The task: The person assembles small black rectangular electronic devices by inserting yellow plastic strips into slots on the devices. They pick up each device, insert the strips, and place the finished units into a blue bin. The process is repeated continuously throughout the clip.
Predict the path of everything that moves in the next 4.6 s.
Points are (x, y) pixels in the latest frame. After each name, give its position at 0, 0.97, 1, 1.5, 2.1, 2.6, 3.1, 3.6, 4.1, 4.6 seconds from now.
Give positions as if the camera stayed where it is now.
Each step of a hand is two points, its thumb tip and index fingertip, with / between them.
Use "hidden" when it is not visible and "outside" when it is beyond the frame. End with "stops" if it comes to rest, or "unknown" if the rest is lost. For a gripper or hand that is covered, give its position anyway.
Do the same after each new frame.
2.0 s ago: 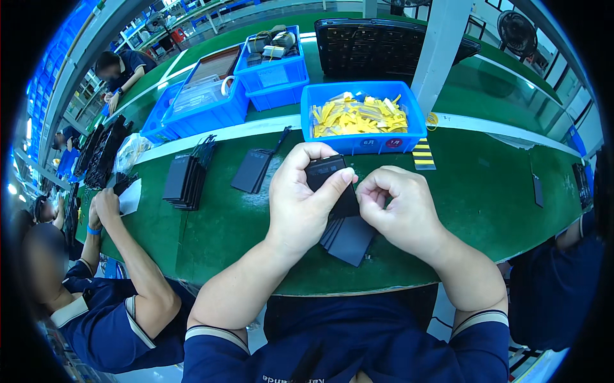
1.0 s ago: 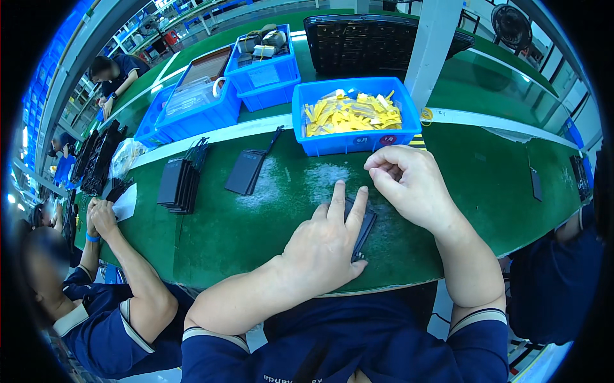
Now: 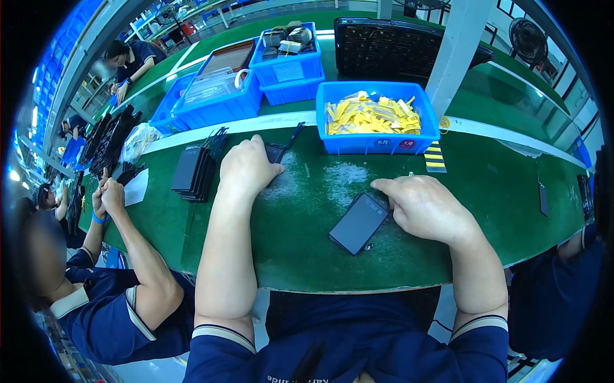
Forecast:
black rectangular battery: (265, 163) (369, 189) (369, 190) (369, 196) (372, 191) (374, 199) (374, 202) (367, 187) (368, 199) (378, 218)
left hand: (280, 169)/(256, 143) (370, 193)/(368, 161) (370, 193)/(368, 161) (376, 196)/(370, 171) (367, 189)/(367, 172) (373, 199)/(372, 180) (374, 201)/(373, 181) (369, 188)/(363, 160) (375, 192)/(370, 180) (386, 215)/(382, 200)
right hand: (400, 205)/(382, 187) (398, 169)/(396, 163) (398, 169)/(396, 164) (397, 179)/(394, 165) (399, 171)/(388, 170) (394, 185)/(394, 178) (402, 189)/(403, 182) (392, 179)/(394, 168) (387, 195)/(394, 187) (389, 215)/(396, 203)

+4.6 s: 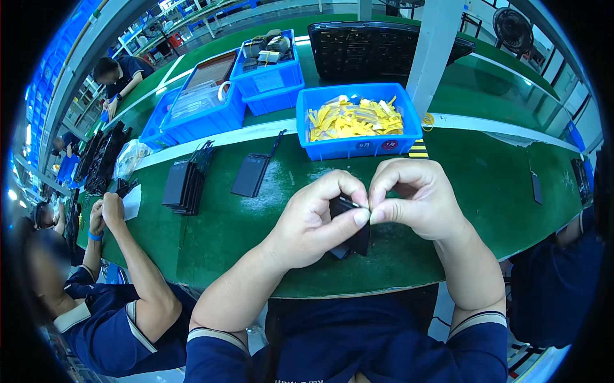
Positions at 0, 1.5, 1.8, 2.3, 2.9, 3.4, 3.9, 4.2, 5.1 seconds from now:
black rectangular battery: (350, 224) (327, 193) (346, 220) (344, 230) stops
black rectangular battery: (249, 175) (249, 175) (249, 175) (250, 172) (295, 161) (344, 198) (341, 199) (340, 188) (347, 202)
left hand: (366, 219)/(362, 204) (343, 178)/(331, 161) (358, 207)/(362, 188) (267, 173)/(244, 149) (299, 160)/(285, 124) (351, 200)/(350, 165) (346, 192)/(342, 165) (340, 183)/(338, 160) (349, 198)/(347, 170)
right hand: (369, 219)/(376, 206) (359, 210)/(361, 204) (370, 182)/(372, 177) (369, 214)/(360, 198) (364, 200)/(359, 186) (377, 174)/(376, 169) (378, 183)/(375, 169) (412, 137)/(399, 137) (379, 188)/(375, 179)

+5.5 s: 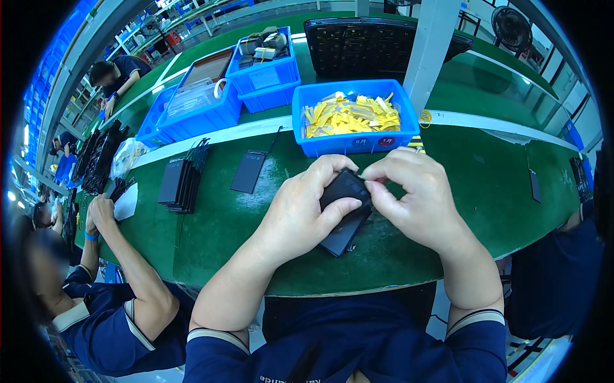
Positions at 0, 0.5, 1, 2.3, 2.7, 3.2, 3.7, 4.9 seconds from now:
black rectangular battery: (342, 201) (332, 191) (335, 205) (316, 189) (322, 189) (327, 199) (340, 226) (340, 226)
black rectangular battery: (248, 171) (248, 171) (248, 171) (248, 171) (248, 171) (248, 171) hidden (337, 185)
left hand: (352, 203)/(349, 167) (346, 187)/(340, 163) (352, 197)/(346, 186) (333, 181)/(317, 154) (338, 179)/(323, 159) (344, 188)/(338, 168) (285, 160)/(271, 132) (344, 188)/(339, 170)
right hand: (373, 186)/(372, 176) (364, 178)/(368, 174) (365, 198)/(371, 191) (350, 200)/(346, 198) (354, 202)/(357, 198) (369, 178)/(368, 175) (372, 193)/(362, 182) (375, 167)/(373, 159)

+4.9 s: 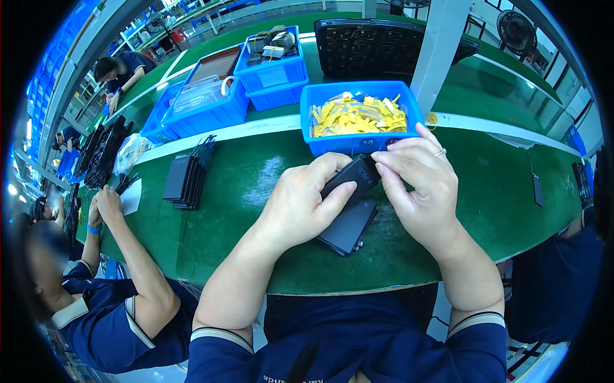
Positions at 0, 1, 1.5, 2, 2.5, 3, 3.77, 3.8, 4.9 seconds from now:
black rectangular battery: (346, 185) (344, 180) (356, 194) (356, 199) (354, 202) (346, 193) (353, 221) (353, 220) (333, 187)
left hand: (352, 188)/(348, 170) (347, 178)/(347, 165) (357, 197)/(357, 180) (356, 198)/(356, 183) (362, 208)/(361, 180) (357, 188)/(350, 170) (369, 215)/(366, 199) (370, 214)/(366, 196) (350, 181)/(334, 158)
right hand: (383, 167)/(381, 159) (445, 118)/(435, 111) (380, 178)/(377, 178) (389, 183)/(385, 179) (388, 188)/(388, 179) (374, 185)/(378, 178) (375, 216)/(380, 204) (375, 213)/(380, 201) (362, 200)/(364, 195)

